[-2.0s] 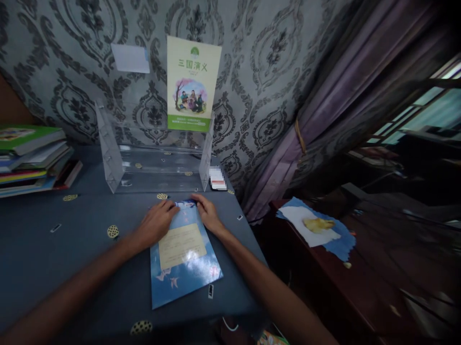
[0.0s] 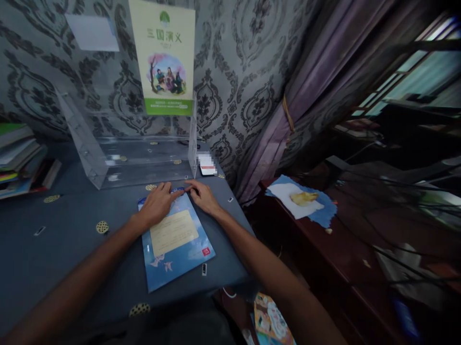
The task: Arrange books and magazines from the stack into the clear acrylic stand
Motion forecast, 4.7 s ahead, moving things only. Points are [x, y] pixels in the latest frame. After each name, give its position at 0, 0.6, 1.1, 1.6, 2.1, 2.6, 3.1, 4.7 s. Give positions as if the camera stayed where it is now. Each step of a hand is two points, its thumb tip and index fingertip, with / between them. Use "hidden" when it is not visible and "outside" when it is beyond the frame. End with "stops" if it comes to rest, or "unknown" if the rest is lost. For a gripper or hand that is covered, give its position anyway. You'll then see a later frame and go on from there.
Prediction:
blue fairy-tale book: [174, 237] [160, 233] [138, 230] [138, 230] [138, 229] [138, 229] [137, 229] [128, 228]
left hand: [170, 197]/[183, 192] [191, 228]/[192, 218] [164, 205]/[174, 198] [165, 205]/[178, 198] [163, 205]/[174, 201] [161, 208]/[179, 202] [160, 212]/[179, 206] [130, 243]/[135, 241]
right hand: [190, 190]/[181, 183] [184, 192]/[176, 182] [185, 190]/[177, 185] [184, 189]/[177, 184] [183, 192]/[174, 187] [183, 193]/[175, 189] [182, 194]/[174, 191] [176, 204]/[172, 212]

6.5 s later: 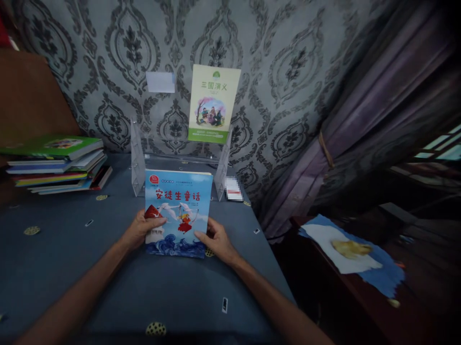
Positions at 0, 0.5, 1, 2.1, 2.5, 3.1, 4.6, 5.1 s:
blue fairy-tale book: [177, 214] [177, 218] [175, 220] [173, 216] [178, 211] [186, 205] [204, 170] [202, 166]
left hand: [168, 220]/[165, 215] [169, 221]/[164, 217] [169, 222]/[160, 217] [158, 231]/[148, 235] [163, 224]/[149, 231] [174, 217]/[165, 221] [186, 181]/[180, 175] [186, 175]/[180, 169]
right hand: [194, 233]/[189, 221] [197, 231]/[190, 223] [198, 233]/[190, 224] [200, 231]/[194, 223] [203, 226]/[196, 220] [209, 220]/[204, 211] [222, 187]/[221, 191] [220, 182]/[220, 187]

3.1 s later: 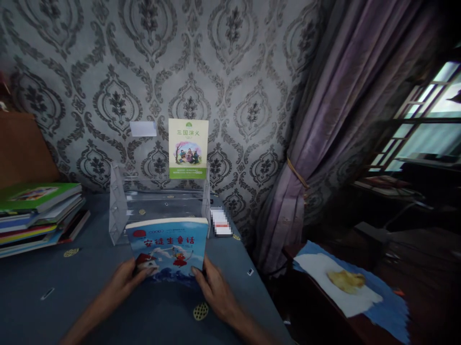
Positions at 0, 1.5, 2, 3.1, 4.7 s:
blue fairy-tale book: [168, 251] [185, 209] [183, 205] [178, 199] [171, 172]
left hand: [153, 270]/[142, 276] [167, 223]/[161, 216] [167, 215]/[162, 209] [169, 212]/[162, 206] [172, 187]/[164, 179]
right hand: [194, 268]/[188, 255] [204, 226]/[204, 230] [201, 220]/[203, 226] [201, 211]/[202, 217] [196, 210]/[192, 201]

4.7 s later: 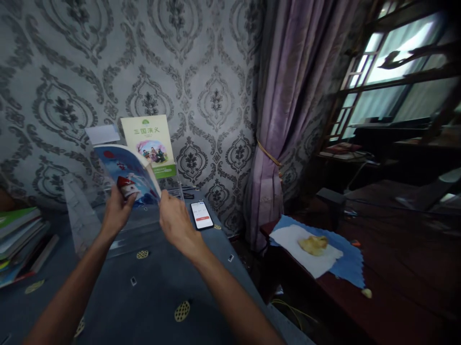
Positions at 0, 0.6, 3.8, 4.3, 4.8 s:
blue fairy-tale book: [130, 176] [170, 155] [144, 149] [150, 149] [148, 131]
left hand: [136, 191]/[127, 185] [147, 173]/[142, 159] unknown
right hand: [162, 210]/[157, 202] [179, 184]/[177, 183] [169, 160]/[166, 158] [171, 159]/[170, 153] unknown

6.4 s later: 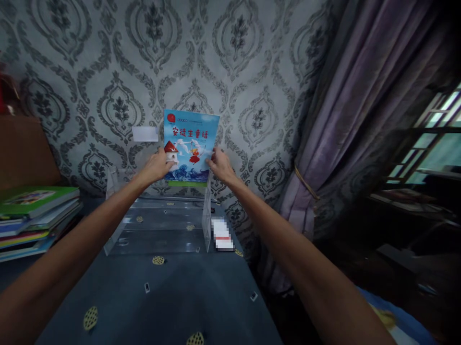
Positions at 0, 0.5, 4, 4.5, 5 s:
blue fairy-tale book: [189, 147] [188, 154] stops
bright green book: [31, 199] [31, 199] [31, 199] [31, 199] [21, 200]
left hand: [173, 162]/[165, 156] [170, 164]/[165, 165] [170, 150]/[170, 150] [118, 195]/[122, 190] [55, 208]/[42, 206]

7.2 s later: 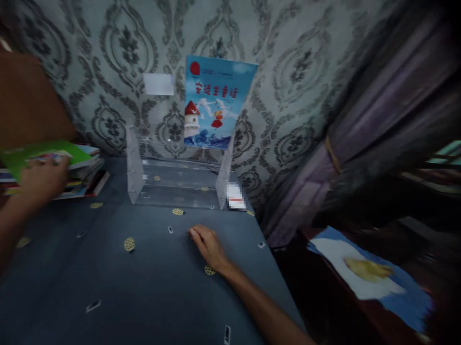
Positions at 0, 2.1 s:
bright green book: [46, 159] [66, 211]
left hand: [73, 167]/[72, 161] [89, 235]/[78, 209]

